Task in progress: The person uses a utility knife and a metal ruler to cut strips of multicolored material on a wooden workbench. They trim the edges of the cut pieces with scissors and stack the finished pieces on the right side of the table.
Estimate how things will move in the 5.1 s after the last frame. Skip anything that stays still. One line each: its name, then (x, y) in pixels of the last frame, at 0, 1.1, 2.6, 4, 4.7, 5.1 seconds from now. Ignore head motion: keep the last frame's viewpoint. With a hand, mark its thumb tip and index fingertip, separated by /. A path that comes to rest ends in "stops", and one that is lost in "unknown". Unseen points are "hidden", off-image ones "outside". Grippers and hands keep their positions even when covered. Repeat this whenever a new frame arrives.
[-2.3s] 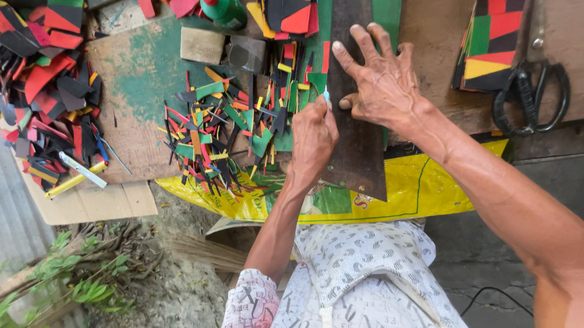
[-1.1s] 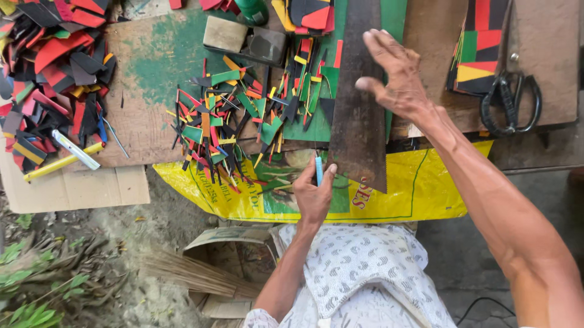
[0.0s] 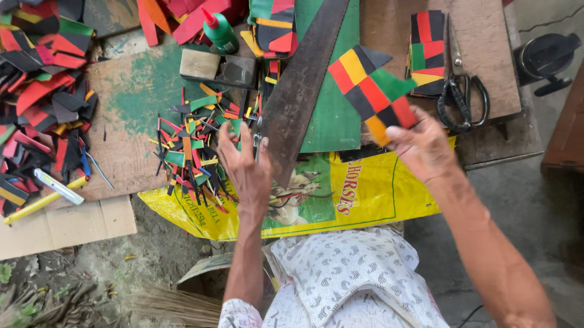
dark metal saw blade used as a ruler: (299, 91) (269, 71) stops
light blue utility knife: (256, 146) (241, 219) stops
large black-handled scissors: (459, 80) (464, 84) (332, 178) (337, 173) stops
checkered red, yellow, black and green patchwork piece: (372, 93) (284, 117) (286, 93) (284, 91) (295, 103) (294, 109)
left hand: (270, 140)/(251, 122) (295, 144)/(281, 119) (306, 130)/(288, 97) (307, 128)/(289, 96) (310, 134)/(300, 110) (311, 138)/(297, 112)
right hand: (394, 131)/(396, 107) (462, 112)/(462, 106) (314, 203)/(327, 197) (327, 192)/(332, 193) (321, 189)/(330, 193) (327, 190)/(332, 194)

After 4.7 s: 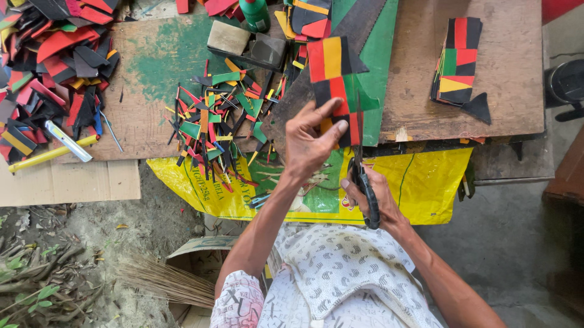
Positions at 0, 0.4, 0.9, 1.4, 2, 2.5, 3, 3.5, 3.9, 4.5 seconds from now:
dark metal saw blade used as a ruler: (351, 35) (351, 35) (351, 35) (351, 35) (351, 35) (351, 35) (351, 35) (340, 67) (332, 81) (332, 81)
light blue utility knife: (261, 200) (261, 200) (261, 200) (261, 200) (261, 200) (261, 200) (261, 200) (261, 200) (270, 191) (274, 188)
large black-handled scissors: (360, 167) (359, 167) (364, 163) (363, 158) (536, 94) (537, 88) (529, 92) stops
checkered red, yellow, black and green patchwork piece: (334, 91) (333, 96) (343, 111) (345, 114) (314, 118) (354, 106) (403, 115) (471, 56) (467, 46) (478, 65)
left hand: (343, 125)/(338, 98) (344, 129)/(335, 100) (351, 143)/(345, 114) (353, 146)/(348, 117) (322, 137)/(310, 107) (346, 109)/(326, 80) (388, 108)/(371, 59) (282, 141)/(270, 120) (284, 191)/(281, 182) (284, 194)/(285, 185)
right hand: (343, 183)/(351, 188) (349, 185)/(353, 190) (348, 181)/(351, 184) (347, 177)/(350, 186) (490, 113)/(540, 117) (513, 102)/(541, 93) (429, 110)/(429, 96) (494, 67)/(517, 48) (436, 71)/(449, 53) (366, 100)/(361, 72)

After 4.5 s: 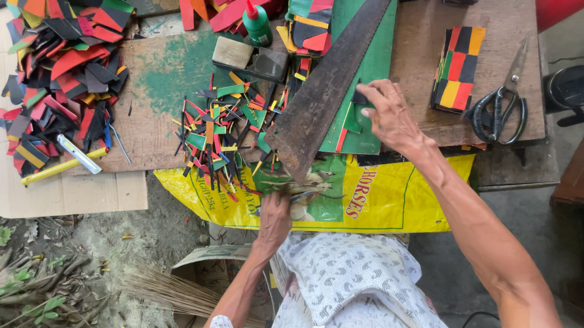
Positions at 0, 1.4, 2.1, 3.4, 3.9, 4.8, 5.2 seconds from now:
dark metal saw blade used as a ruler: (324, 91) (324, 91) (324, 91) (324, 91) (324, 91) (324, 91) (336, 92)
light blue utility knife: (278, 200) (271, 79) (263, 65) (280, 92) (297, 107) (273, 115) (277, 140)
black patchwork piece with red, green and thin yellow patches: (312, 20) (312, 20) (317, 20) (389, 74) (402, 70) (385, 78) (393, 109)
left hand: (287, 205)/(289, 196) (265, 88)/(263, 92) (266, 87)/(263, 86) (270, 91)/(276, 109) (280, 88)/(284, 101) (272, 112)/(269, 124) (288, 140)/(271, 140)
right hand: (366, 113)/(361, 87) (327, 153)/(320, 133) (321, 26)/outside (394, 74)/(406, 58) (411, 68)/(427, 47) (391, 76)/(403, 56) (397, 118)/(417, 87)

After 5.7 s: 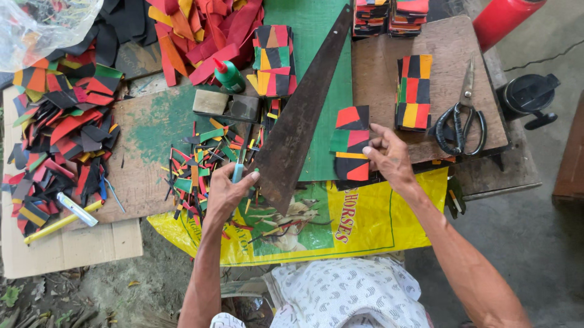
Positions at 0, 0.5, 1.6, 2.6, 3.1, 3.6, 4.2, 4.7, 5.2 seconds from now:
dark metal saw blade used as a ruler: (297, 123) (290, 125) (274, 132) (326, 149) (329, 159) (331, 164) stops
light blue utility knife: (238, 171) (232, 178) (224, 200) (291, 203) stops
black patchwork piece with red, green and thin yellow patches: (351, 142) (334, 139) (303, 132) (288, 129) stops
left hand: (256, 175)/(249, 178) (244, 170)/(248, 167) (238, 192)/(242, 187) (301, 193)/(304, 191) (302, 190)/(306, 192) (301, 191)/(305, 195) stops
right hand: (366, 150)/(372, 126) (349, 159)/(353, 129) (313, 166)/(316, 136) (308, 121)/(308, 105) (304, 127)/(305, 107) stops

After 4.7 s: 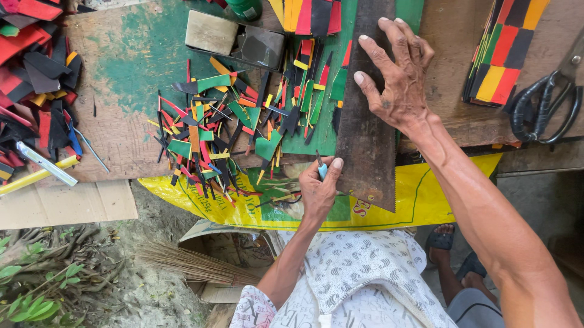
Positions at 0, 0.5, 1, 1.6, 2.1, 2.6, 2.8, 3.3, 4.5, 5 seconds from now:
dark metal saw blade used as a ruler: (368, 112) (366, 113) (365, 108) (365, 108) (370, 100) (367, 98) (368, 99) (366, 97) (364, 107) (362, 111)
light blue utility knife: (322, 169) (321, 170) (321, 171) (320, 168) (285, 186) (341, 74) (342, 64) (343, 61) (338, 109) (333, 153)
black patchwork piece with red, green and thin yellow patches: (340, 86) (340, 86) (340, 86) (340, 86) (340, 86) (347, 53) (349, 45) hidden (339, 79) (339, 83)
left hand: (338, 161)/(339, 162) (336, 159)/(339, 165) (336, 158)/(337, 167) (335, 157)/(337, 164) (301, 174)/(290, 158) (344, 77)/(344, 68) (346, 65)/(348, 60) (347, 61)/(348, 64) (340, 114)/(339, 116) (334, 159)/(334, 151)
right hand: (357, 76)/(363, 42) (356, 77)/(362, 43) (356, 75)/(362, 41) (351, 101)/(360, 40) (351, 120)/(361, 50) (355, 123)/(356, 52) (355, 122)/(357, 51) (351, 121)/(355, 52) (349, 126)/(352, 52) (346, 130)/(355, 52)

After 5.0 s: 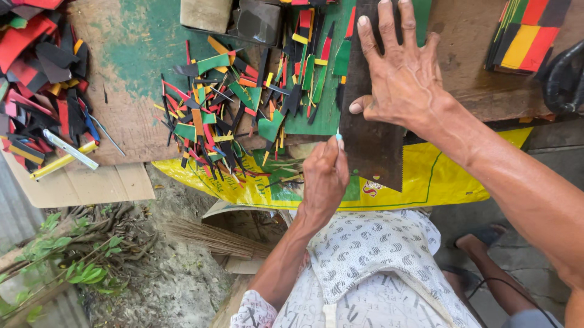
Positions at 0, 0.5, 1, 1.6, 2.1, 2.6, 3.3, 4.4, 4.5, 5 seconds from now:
light blue utility knife: (339, 138) (341, 68) (349, 35) (347, 55) (345, 91) (341, 136) (349, 35) (349, 81) (347, 94) (346, 94)
black patchwork piece with red, green and thin yellow patches: (344, 59) (346, 46) (346, 42) (345, 36) (340, 62) (346, 57) (348, 20) (342, 57) stops
left hand: (340, 145)/(340, 136) (343, 71)/(349, 68) (352, 31)/(353, 41) (352, 55)/(348, 67) (347, 93)/(350, 101) (343, 145)/(342, 142) (352, 35)/(357, 32) (349, 88)/(347, 91) (348, 98)/(346, 103) (347, 102)/(346, 105)
right hand: (355, 111)/(365, 20) (359, 105)/(363, 24) (359, 99)/(363, 22) (364, 99)/(362, 22) (359, 106)/(362, 23) (360, 106)/(367, 17) (365, 98)/(364, 17) (367, 99)/(366, 19) (364, 101)/(366, 21) (361, 114)/(350, 35)

